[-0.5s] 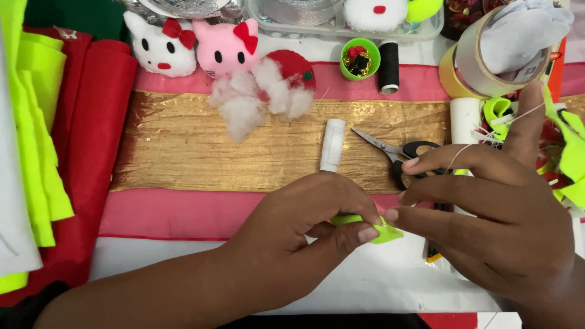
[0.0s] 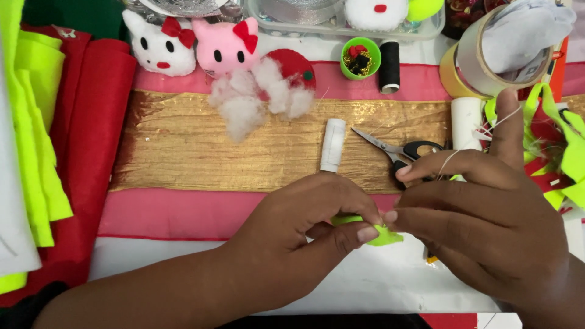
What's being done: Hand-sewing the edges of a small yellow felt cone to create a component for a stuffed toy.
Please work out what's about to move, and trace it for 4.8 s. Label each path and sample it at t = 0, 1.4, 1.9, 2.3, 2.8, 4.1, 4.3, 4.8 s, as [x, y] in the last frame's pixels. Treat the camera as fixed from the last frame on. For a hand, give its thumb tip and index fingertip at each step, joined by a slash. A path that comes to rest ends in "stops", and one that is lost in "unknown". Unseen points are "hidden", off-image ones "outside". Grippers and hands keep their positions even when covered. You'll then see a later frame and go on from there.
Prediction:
small neon yellow felt cone: [380, 232] [376, 257] [371, 236] [363, 234] [334, 172] [353, 198] stops
sewing needle with white thread: [383, 221] [378, 234] [383, 211] [370, 203] [349, 222] [367, 216] stops
left hand: [369, 228]/[377, 225] [371, 231]/[377, 236] [362, 216]/[366, 217] [365, 215]/[365, 221] [326, 166]/[327, 168] [345, 198]/[352, 196] [350, 201]/[356, 200] [350, 202]/[356, 203]
right hand: [419, 216]/[395, 225] [404, 239]/[384, 232] [408, 205]/[397, 191] [383, 233]/[370, 215] [396, 290]/[388, 293] [369, 234]/[368, 237] stops

